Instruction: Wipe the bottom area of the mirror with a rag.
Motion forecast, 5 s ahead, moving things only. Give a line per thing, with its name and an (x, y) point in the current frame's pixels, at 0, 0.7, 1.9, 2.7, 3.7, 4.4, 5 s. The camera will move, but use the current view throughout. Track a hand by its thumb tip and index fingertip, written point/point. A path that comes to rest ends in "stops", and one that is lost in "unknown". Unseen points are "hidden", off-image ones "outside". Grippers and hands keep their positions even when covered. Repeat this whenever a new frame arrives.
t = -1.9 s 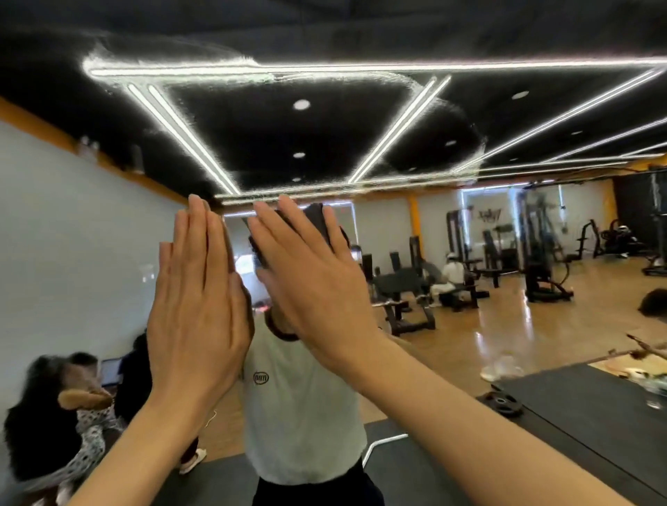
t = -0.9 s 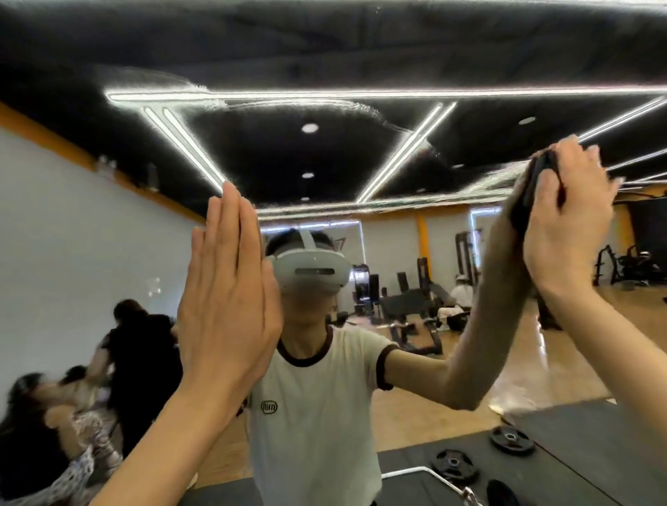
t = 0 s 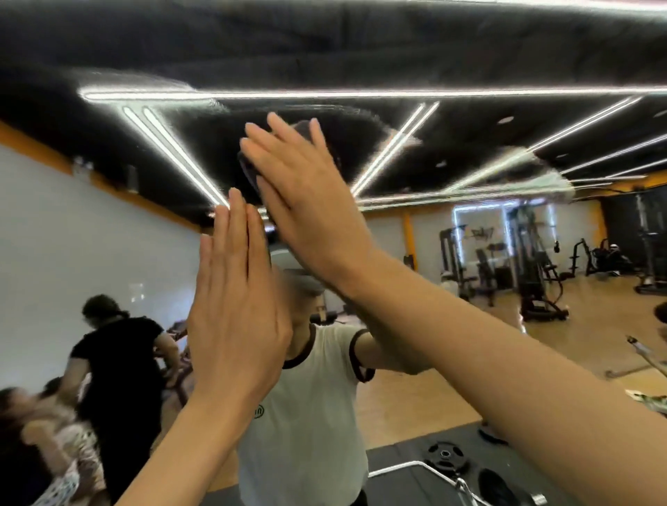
dark folded rag: (287, 154) (313, 124) (434, 223) (501, 241) (595, 185) (531, 140) (515, 137)
left hand: (268, 259)/(242, 199) (271, 262)/(245, 200) (370, 264)/(351, 206) (445, 258)/(443, 197) (481, 241)/(475, 183) (511, 220)/(498, 166) (502, 221)/(494, 168)
right hand: (275, 185)/(262, 146) (302, 147)/(291, 113) (421, 245)/(409, 207) (489, 266)/(480, 227) (602, 185)/(590, 163) (519, 165)/(511, 133) (510, 154)/(493, 125)

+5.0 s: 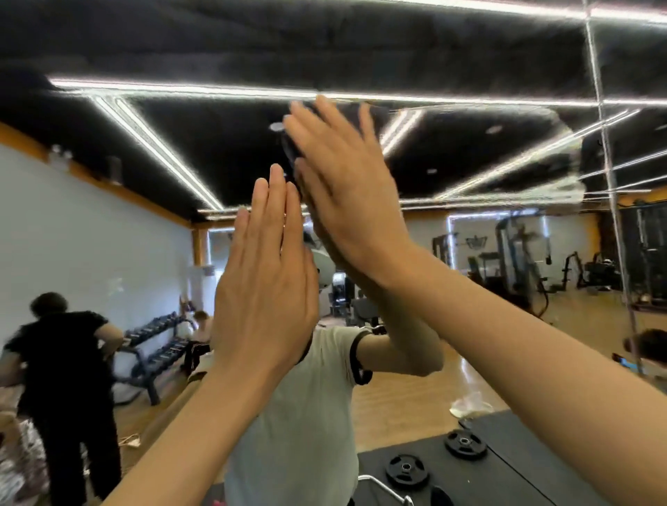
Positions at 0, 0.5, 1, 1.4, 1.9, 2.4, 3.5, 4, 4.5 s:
dark folded rag: (323, 139) (505, 183) (517, 225) (496, 232) (518, 202) (532, 138) (617, 269) (615, 365) (579, 358)
left hand: (298, 239)/(279, 175) (297, 240)/(278, 175) (299, 240)/(281, 175) (424, 250)/(427, 184) (446, 249)/(440, 189) (455, 247)/(443, 188) (481, 306)/(464, 246) stops
right hand: (312, 160)/(303, 124) (507, 172)/(507, 144) (517, 229)/(509, 188) (476, 251)/(473, 207) (496, 225)/(493, 183) (513, 151)/(503, 120) (606, 289)/(589, 258) (611, 391)/(582, 377) (571, 389)/(550, 368)

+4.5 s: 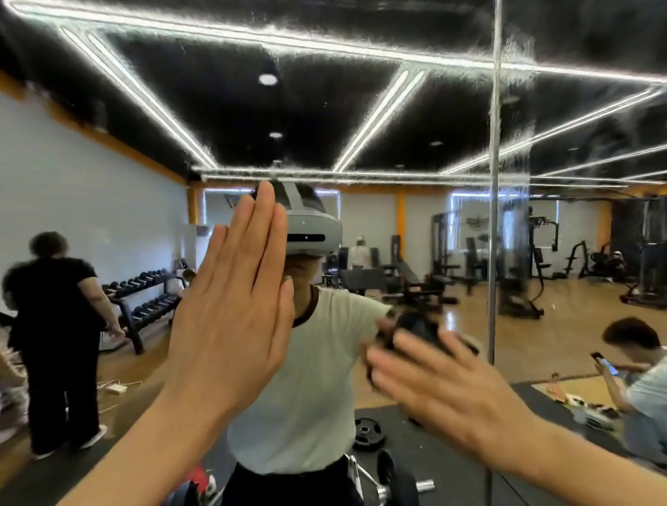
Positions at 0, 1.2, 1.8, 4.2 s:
dark folded rag: (417, 340) (339, 360) (305, 336) (453, 289)
left hand: (284, 268)/(269, 191) (132, 317)/(124, 233) (125, 312)/(126, 235) (54, 268)/(44, 193)
right hand: (408, 373)/(372, 348) (319, 403)/(275, 371) (282, 374)/(240, 345) (453, 275)/(487, 232)

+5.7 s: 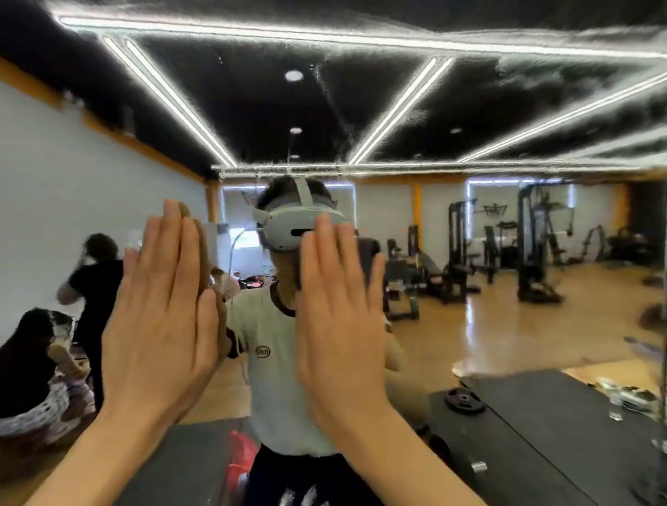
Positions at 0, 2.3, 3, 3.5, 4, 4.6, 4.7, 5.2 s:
dark folded rag: (342, 264) (241, 140) (179, 225) (283, 257) (396, 294) (253, 302) (134, 285) (202, 263)
left hand: (205, 277)/(180, 208) (51, 273)/(15, 198) (57, 272)/(15, 195) (50, 274)/(5, 198) (53, 275)/(6, 196) outside outside outside
right hand: (327, 283)/(338, 220) (245, 170)/(224, 102) (167, 248)/(160, 186) (270, 273)/(288, 218) (396, 299)/(434, 256) (251, 310)/(267, 255) (132, 313)/(101, 241) (198, 268)/(217, 209)

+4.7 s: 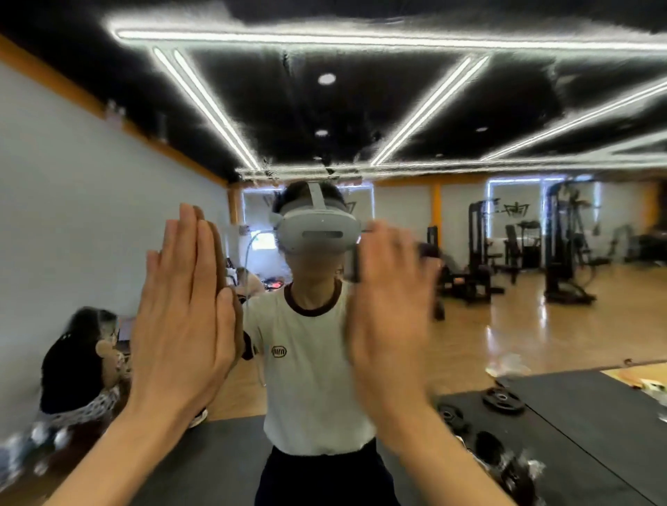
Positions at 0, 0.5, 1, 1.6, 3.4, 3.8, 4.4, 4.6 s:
dark folded rag: (394, 263) (449, 244) (471, 185) (471, 183) (334, 274) (170, 229) (182, 165) (319, 190)
left hand: (221, 281)/(194, 213) (223, 281)/(197, 216) (223, 281)/(198, 217) (221, 282)/(194, 214) (70, 289)/(40, 218) (71, 289)/(46, 219) outside outside
right hand: (379, 289)/(376, 224) (446, 249)/(473, 197) (466, 188)/(487, 140) (467, 181)/(486, 136) (326, 277)/(350, 228) (166, 258)/(146, 199) (180, 193)/(161, 129) (307, 196)/(346, 149)

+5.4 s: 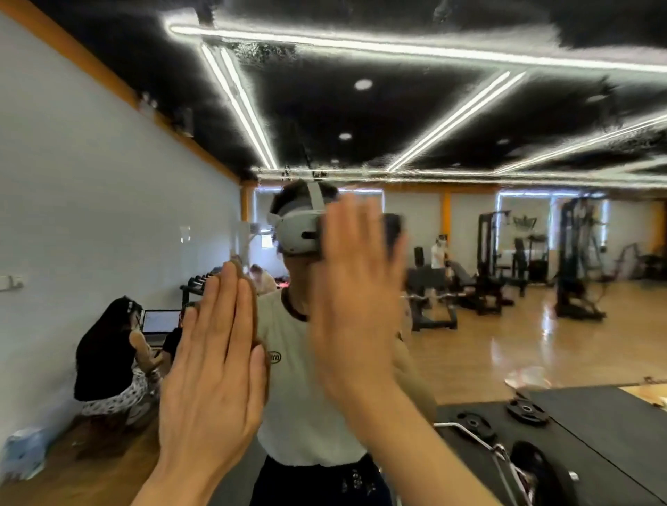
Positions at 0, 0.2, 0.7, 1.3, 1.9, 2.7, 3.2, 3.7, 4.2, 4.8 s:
dark folded rag: (360, 237) (420, 250) (266, 160) (265, 218) (323, 313) (408, 478) (356, 452) (365, 385) (390, 344) (355, 384)
left hand: (257, 332)/(236, 269) (255, 336)/(237, 267) (256, 332)/(235, 274) (250, 368)/(220, 303) (254, 385)/(229, 328) (262, 441)/(243, 386) (262, 441)/(244, 387) (263, 440)/(244, 389) (265, 442)/(246, 386) (262, 439)/(241, 382)
right hand: (339, 263)/(347, 195) (399, 281)/(397, 220) (270, 195)/(246, 126) (245, 256)/(243, 187) (296, 339)/(314, 282) (386, 494)/(388, 449) (341, 473)/(328, 430) (349, 395)/(342, 361) (366, 359)/(363, 328) (343, 412)/(325, 365)

